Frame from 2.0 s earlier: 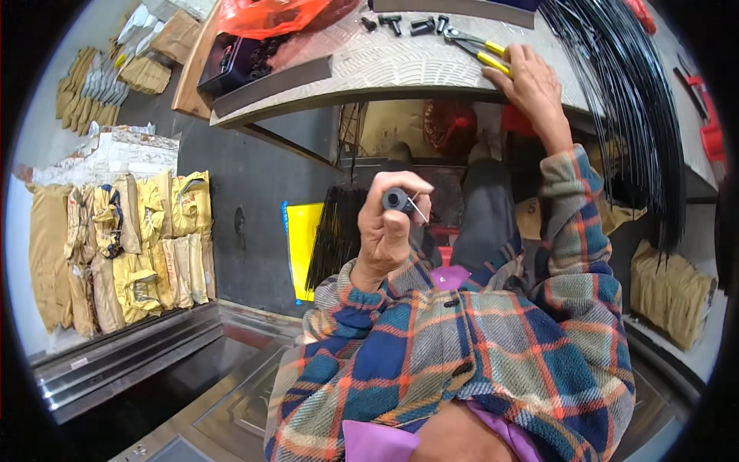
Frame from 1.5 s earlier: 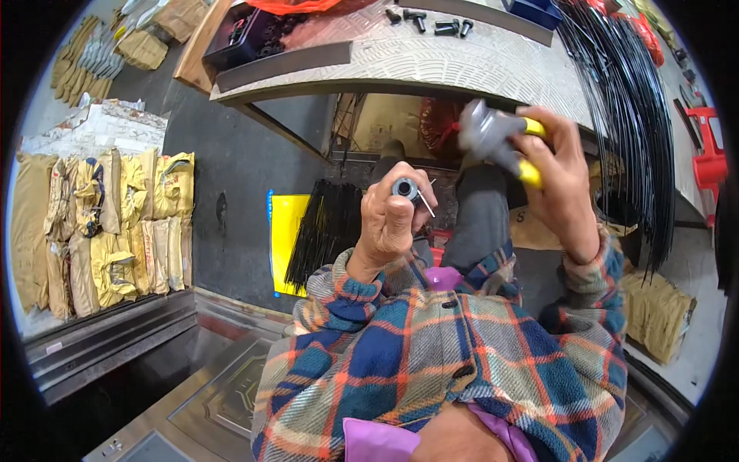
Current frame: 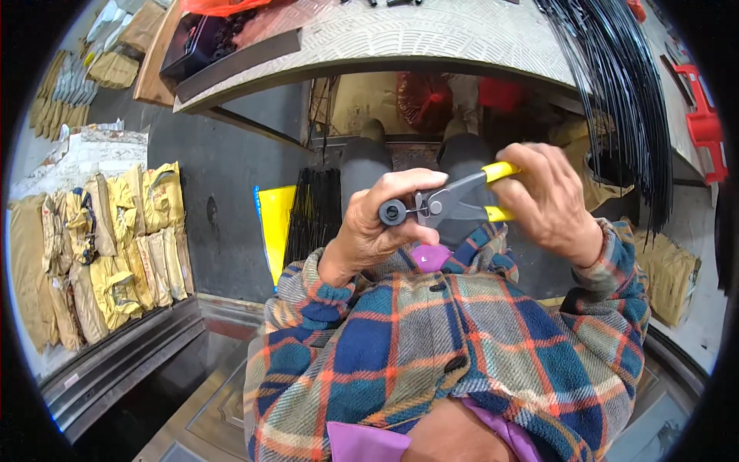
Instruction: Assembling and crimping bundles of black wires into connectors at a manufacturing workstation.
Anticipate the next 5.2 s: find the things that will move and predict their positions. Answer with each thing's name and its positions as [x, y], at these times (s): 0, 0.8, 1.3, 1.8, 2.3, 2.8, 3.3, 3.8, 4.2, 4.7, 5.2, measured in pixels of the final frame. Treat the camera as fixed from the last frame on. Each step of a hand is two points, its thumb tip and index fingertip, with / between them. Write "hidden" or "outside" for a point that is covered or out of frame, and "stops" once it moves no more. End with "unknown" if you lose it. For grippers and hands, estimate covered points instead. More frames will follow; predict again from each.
yellow-handled end-cutting pliers: [464, 199] [462, 203] [428, 181] outside outside [397, 20] [498, 152] [497, 186] [437, 133] [413, 175] [427, 167]
black rib assembly with tubular connector: [393, 213] [390, 211] [370, 184] [375, 181] [346, 160] [343, 125] [390, 193] [378, 214] [343, 201] [335, 190] [337, 199]
left hand: [437, 253]/[435, 177] [431, 255]/[430, 190] [364, 195]/[387, 149] [368, 196]/[404, 156] [333, 167]/[378, 140] [310, 126]/[375, 119] [369, 209]/[411, 181] [353, 235]/[401, 192] [322, 226]/[374, 185] [316, 210]/[363, 174] [320, 219]/[364, 161]
right hand: [509, 191]/[500, 179] [501, 231]/[488, 195] [457, 193]/[459, 181] outside outside [378, 111]/[378, 111] [407, 193]/[414, 189] [400, 210]/[402, 209] [364, 206]/[362, 192] [460, 176]/[429, 141] [477, 165]/[458, 132]

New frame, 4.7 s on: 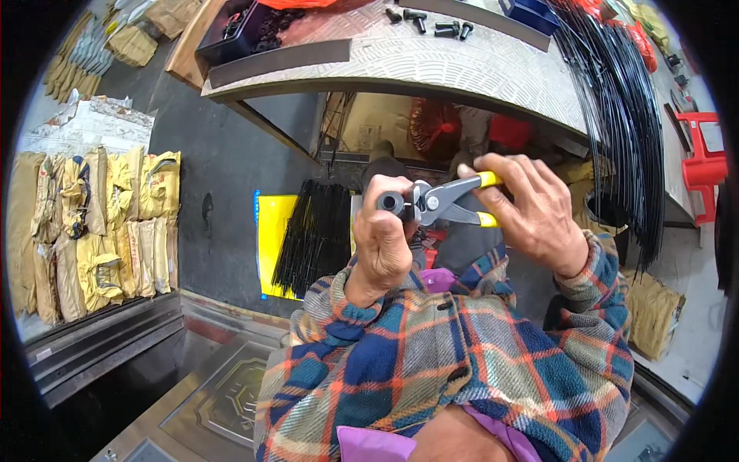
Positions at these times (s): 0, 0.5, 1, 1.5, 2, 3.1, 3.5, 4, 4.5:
yellow-handled end-cutting pliers: [455, 201] [478, 202] [492, 228] [477, 211] [507, 71] [559, 77] stops
black rib assembly with tubular connector: [390, 203] [392, 212] [403, 218] [403, 212] [174, 281] hidden hidden hidden hidden
bundle of thin black ribs: hidden hidden hidden hidden hidden hidden [596, 100] [613, 79] [624, 81]
left hand: [380, 218]/[410, 193] [385, 227]/[414, 181] [385, 237]/[433, 197] [402, 232]/[430, 174] [159, 322]/[174, 261] [404, 229]/[400, 209] [410, 238]/[408, 224] stops
right hand: [493, 207]/[473, 173] [513, 199]/[503, 169] [526, 248]/[515, 231] [513, 226]/[499, 205] [545, 87]/[544, 64] [582, 86]/[599, 95] [575, 88]/[581, 92] [603, 71]/[604, 75] [609, 69]/[615, 83]

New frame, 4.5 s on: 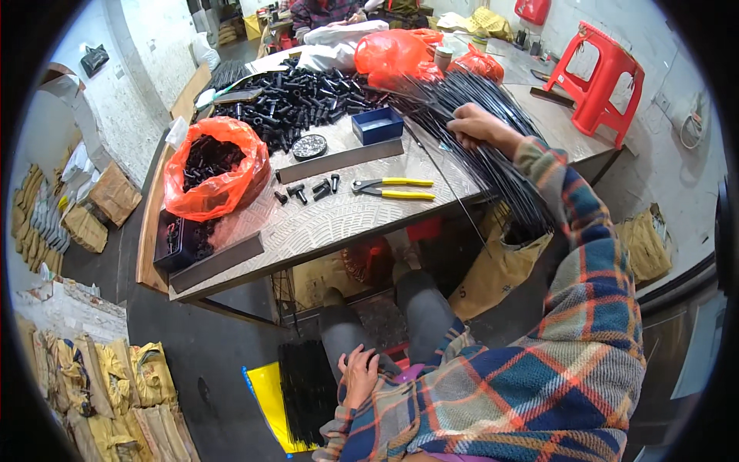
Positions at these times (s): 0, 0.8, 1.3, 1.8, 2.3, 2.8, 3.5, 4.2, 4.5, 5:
bundle of thin black ribs: [464, 125] [454, 22] [422, 46] [384, 170] [341, 190] [327, 178] [363, 168] [371, 171] stops
left hand: [376, 357]/[374, 351] [378, 357]/[375, 351] [392, 320]/[390, 310] [369, 125]/[380, 119] [337, 154]/[352, 161] [317, 136]/[331, 131] [352, 135]/[370, 126] [346, 135]/[375, 124] [343, 134]/[374, 125] [358, 133]/[366, 127]
right hand: [448, 126]/[459, 134] outside [415, 56]/[422, 59] [410, 240]/[390, 208] [387, 179]/[382, 182] [414, 140]/[405, 152] [377, 168]/[371, 177] [373, 174]/[365, 174] [378, 165]/[370, 170] [389, 165]/[384, 169]

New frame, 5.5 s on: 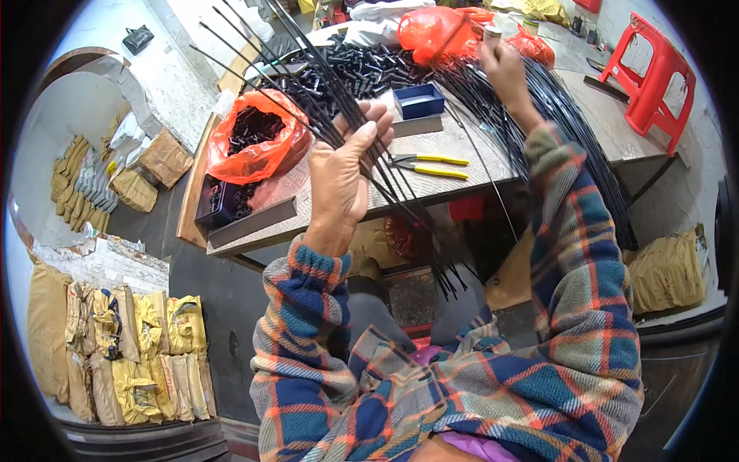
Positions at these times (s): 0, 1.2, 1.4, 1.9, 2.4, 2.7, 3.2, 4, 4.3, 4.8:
bundle of thin black ribs: [358, 144] [336, 150] [355, 153] [416, 181] [364, 192] [366, 182] [387, 164] [372, 203] [375, 200] [383, 193]
left hand: [369, 124]/[366, 107] [352, 135]/[353, 117] [371, 133]/[372, 115] [426, 149]/[426, 129] [354, 182]/[369, 165] [384, 206]/[392, 191] [395, 169]/[399, 154] [378, 229]/[378, 173] [390, 220]/[389, 182] [388, 207]/[394, 175]
right hand: [482, 46]/[484, 53] [473, 55]/[481, 67] [514, 163]/[517, 168] [433, 215]/[416, 210] [400, 234]/[393, 253] [397, 219]/[388, 233] [414, 206]/[402, 217] [385, 254]/[378, 256] [411, 236]/[404, 225] [410, 91]/[411, 90]

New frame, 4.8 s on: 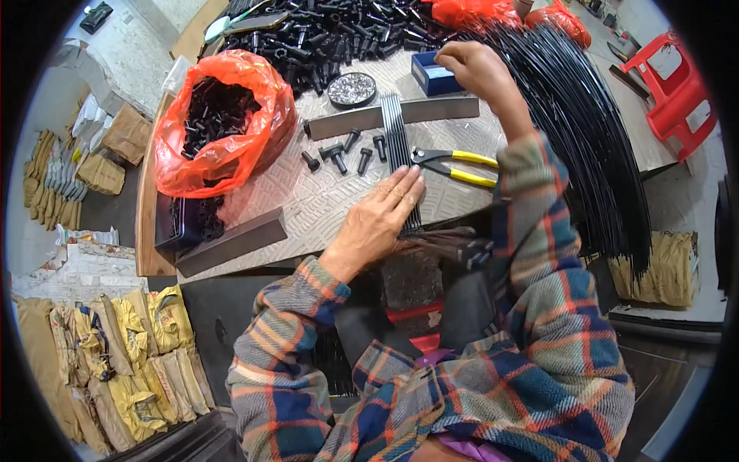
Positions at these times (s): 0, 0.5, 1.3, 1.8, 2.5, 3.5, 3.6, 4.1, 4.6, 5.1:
bundle of thin black ribs: [404, 202] [406, 203] [402, 211] [403, 216] hidden [403, 213] [406, 213] [409, 218] stops
left hand: [409, 220]/[421, 179] [394, 212]/[418, 175] [384, 213]/[411, 172] [381, 213]/[410, 172] unknown
right hand: [445, 60]/[444, 57] [452, 68]/[449, 64] [419, 97]/[409, 95] [417, 96]/[406, 93] [415, 95]/[398, 92] [407, 92]/[396, 88] [421, 67]/[413, 62] [438, 51]/[437, 50] [423, 98]/[407, 95] [414, 98]/[403, 95]

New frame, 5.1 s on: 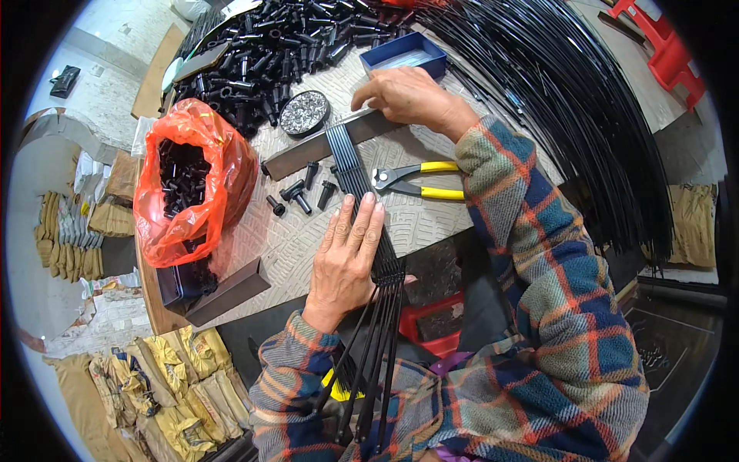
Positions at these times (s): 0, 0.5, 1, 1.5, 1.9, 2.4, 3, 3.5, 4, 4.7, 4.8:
bundle of thin black ribs: [384, 253] [385, 254] [386, 256] [384, 243] [391, 234] [370, 322] [380, 329] [376, 303] [376, 319] [377, 301] [376, 286]
thin silver wire: hidden hidden hidden hidden hidden [408, 318] [400, 323] [394, 327] [358, 377] [324, 288] [323, 271]
right hand: [372, 105]/[358, 104] [353, 106]/[344, 102] [361, 102]/[351, 95] [400, 57]/[396, 57] [398, 40]/[392, 40] [464, 296]/[439, 309] [455, 278]/[412, 309] [445, 310]/[433, 320] [422, 337]/[335, 390] [457, 305]/[396, 251] [453, 248]/[414, 176]

